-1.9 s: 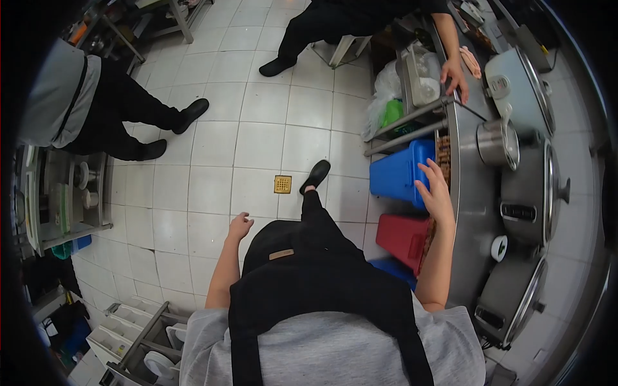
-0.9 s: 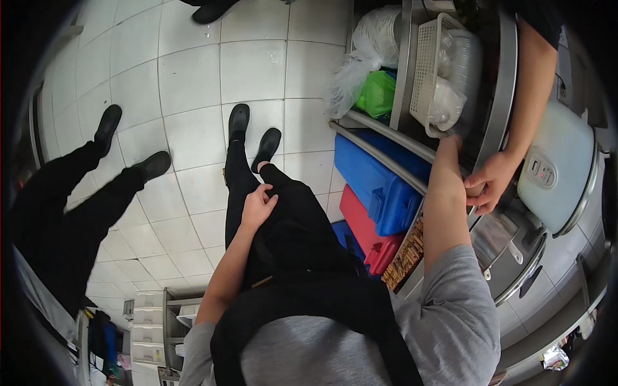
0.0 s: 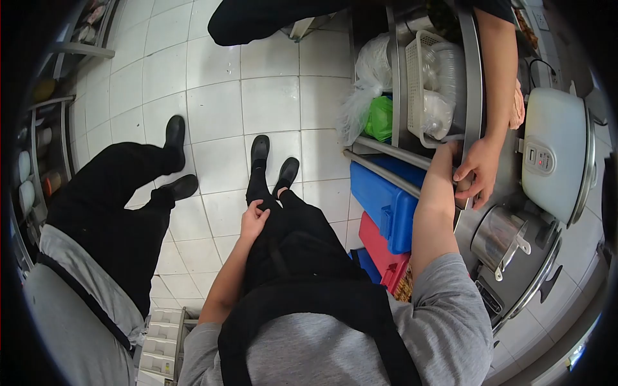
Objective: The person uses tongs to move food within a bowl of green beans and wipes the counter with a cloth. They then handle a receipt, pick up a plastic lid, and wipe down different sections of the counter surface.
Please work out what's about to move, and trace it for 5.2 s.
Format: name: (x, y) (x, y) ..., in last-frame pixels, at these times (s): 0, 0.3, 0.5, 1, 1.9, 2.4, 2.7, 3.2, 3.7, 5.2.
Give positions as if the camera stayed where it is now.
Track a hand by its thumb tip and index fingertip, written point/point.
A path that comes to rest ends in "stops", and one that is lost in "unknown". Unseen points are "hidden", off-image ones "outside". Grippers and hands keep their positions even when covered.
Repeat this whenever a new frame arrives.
clear round plastic lid: hidden hidden hidden (399, 158) (399, 214) (356, 224) (357, 222) (366, 215) (298, 199) (413, 263)
left hand: (268, 211)/(262, 202) (267, 213)/(260, 204) (274, 208)/(269, 196) (396, 188)/(389, 186) (399, 225)/(392, 223) (363, 228)/(352, 228) (365, 225)/(353, 227) (361, 219)/(362, 202) (270, 192)/(270, 178) (402, 287)/(419, 273)
right hand: (452, 129)/(454, 139) (454, 123)/(460, 134) (456, 125)/(462, 130) (380, 198)/(395, 189) (388, 231)/(390, 225) (370, 236)/(370, 230) (374, 224)/(373, 222) (372, 230)/(374, 230) (410, 155)/(406, 152) (404, 283)/(409, 278)

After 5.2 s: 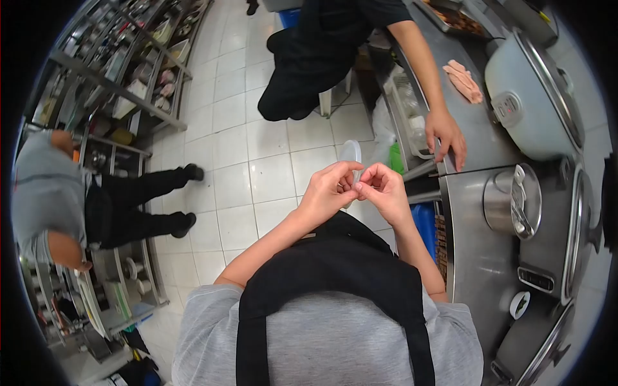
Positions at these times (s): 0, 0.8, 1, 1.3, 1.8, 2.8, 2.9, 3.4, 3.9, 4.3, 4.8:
clear round plastic lid: (351, 160) (360, 158) (353, 156) (349, 159) (318, 149) (296, 158) (315, 149) (393, 300) outside outside outside
left hand: (360, 192)/(360, 169) (362, 183)/(365, 159) (356, 180)/(357, 155) (350, 178)/(350, 157) (299, 159)/(300, 162) (280, 150)/(279, 151) (297, 137)/(297, 137) (392, 283)/(388, 283) outside outside outside
right hand: (356, 183)/(363, 183) (365, 173)/(364, 172) (359, 170)/(357, 170) (354, 169)/(352, 171) (367, 157)/(366, 161) (360, 171)/(367, 173) (340, 215)/(347, 210) (355, 320)/(356, 318) outside outside outside

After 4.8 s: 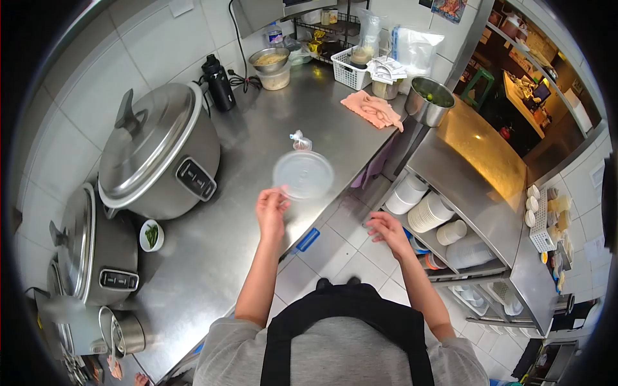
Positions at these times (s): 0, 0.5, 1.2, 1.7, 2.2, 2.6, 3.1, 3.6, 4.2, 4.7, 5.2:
clear round plastic lid: (303, 176) (278, 178) (297, 143) stops
pink cleaning cloth: (379, 110) (379, 110) (384, 110) (482, 164) (479, 196) (496, 165) (517, 177) (483, 128) (446, 147) (508, 261) (447, 147)
left hand: (277, 192)/(277, 193) (264, 188)/(264, 193) (268, 148)/(268, 150) (379, 121)/(379, 117) (439, 158)/(440, 156) (447, 172)/(444, 158) (449, 170)/(439, 155) (450, 175)/(436, 157) (449, 170)/(433, 154) (447, 158)/(434, 137) (446, 156)/(433, 135)
right hand: (374, 223)/(371, 213) (298, 150)/(288, 138) (387, 107)/(389, 101) (492, 146)/(486, 149) (470, 187)/(477, 181) (495, 154)/(502, 153) (519, 167)/(521, 171) (478, 116)/(485, 118) (440, 143)/(443, 134) (506, 252)/(516, 253) (440, 140)/(446, 129)

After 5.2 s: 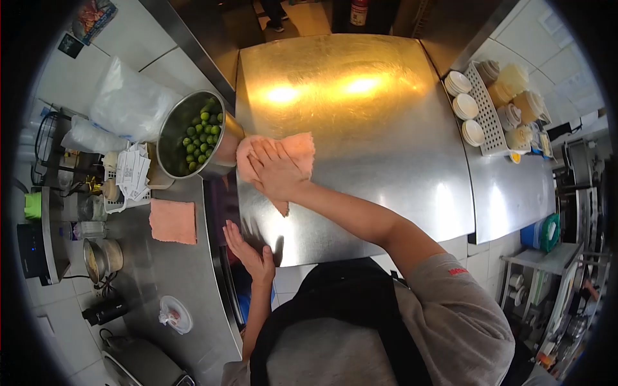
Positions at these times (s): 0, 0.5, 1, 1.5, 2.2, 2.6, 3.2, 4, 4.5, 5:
pink cleaning cloth: (277, 163) (397, 68) (375, 87) (433, 128) (505, 185) (517, 215) (527, 173) (509, 185) (520, 183) (551, 184)
small white bowl of yellow food: (516, 156) (516, 156) (516, 156) (516, 156) (516, 156) (516, 156) (528, 161) (544, 161) (540, 167) (517, 168)
left hand: (269, 244)/(233, 224) (273, 239)/(231, 223) (274, 239)/(231, 224) (273, 241)/(233, 224) (314, 227)/(287, 207) (519, 191)/(534, 179) (523, 161)/(531, 156) (539, 159)/(548, 156) (535, 167)/(544, 163) (513, 172)/(519, 163)
right hand: (256, 180)/(251, 154) (388, 54)/(401, 49) (367, 77)/(362, 82) (420, 126)/(432, 114) (502, 169)/(511, 165) (513, 220)/(514, 211) (521, 161)/(526, 154) (500, 183)/(500, 169) (515, 181)/(516, 169) (550, 178)/(553, 171)

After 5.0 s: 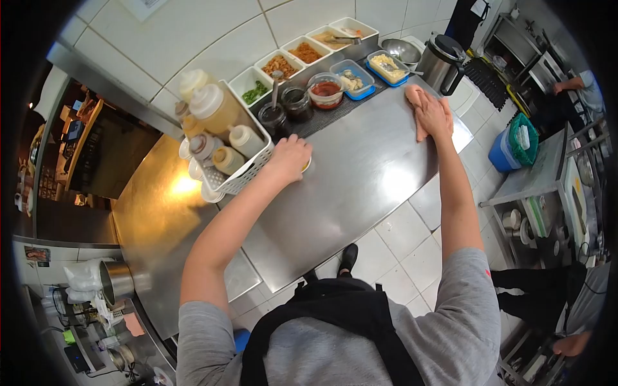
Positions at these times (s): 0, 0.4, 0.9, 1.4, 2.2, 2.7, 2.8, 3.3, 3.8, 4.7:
pink cleaning cloth: (428, 110) (430, 102) (407, 191) (423, 232) (418, 87) (440, 101) (448, 111) (378, 210) (288, 332) (234, 295)
left hand: (295, 174)/(304, 152) (317, 181)/(321, 135) (282, 263)/(269, 235) (270, 293)/(260, 272) (371, 101)/(349, 91) (373, 126)/(351, 106) (362, 143)/(344, 122) (274, 277)/(260, 261) (251, 347)/(238, 338) outside
right hand: (419, 104)/(418, 90) (414, 98)/(411, 86) (385, 190)/(390, 185) (419, 224)/(419, 212) (396, 82)/(400, 66) (428, 101)/(427, 88) (444, 105)/(448, 101) (370, 221)/(379, 198) (293, 337)/(283, 332) (254, 297)/(225, 295)

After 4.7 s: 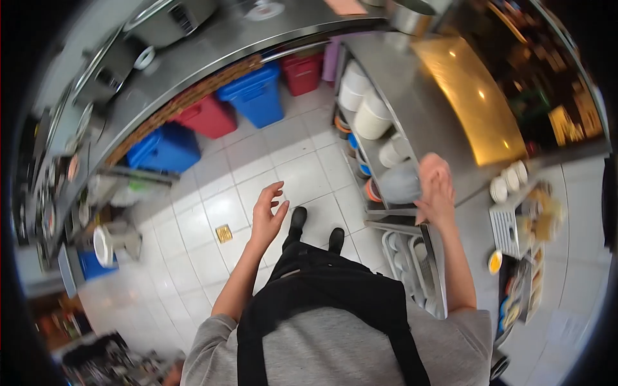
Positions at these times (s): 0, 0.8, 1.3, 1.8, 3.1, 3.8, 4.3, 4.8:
pink cleaning cloth: (434, 183) (348, 39) (336, 42) (303, 97) hidden (172, 322) (170, 316) (143, 288)
left hand: (287, 203)/(282, 184) (243, 265)/(229, 261) (247, 259)/(238, 259) (324, 310)/(320, 314) (268, 362)/(267, 362) (250, 376)/(253, 375) (168, 370)/(168, 370) (163, 363)/(164, 364)
right hand: (423, 200)/(437, 174) (352, 54)/(350, 36) (345, 49)/(332, 37) (302, 106)/(298, 100) (237, 300)/(236, 300) (168, 323)/(172, 325) (164, 316)/(169, 315) (140, 290)/(141, 286)

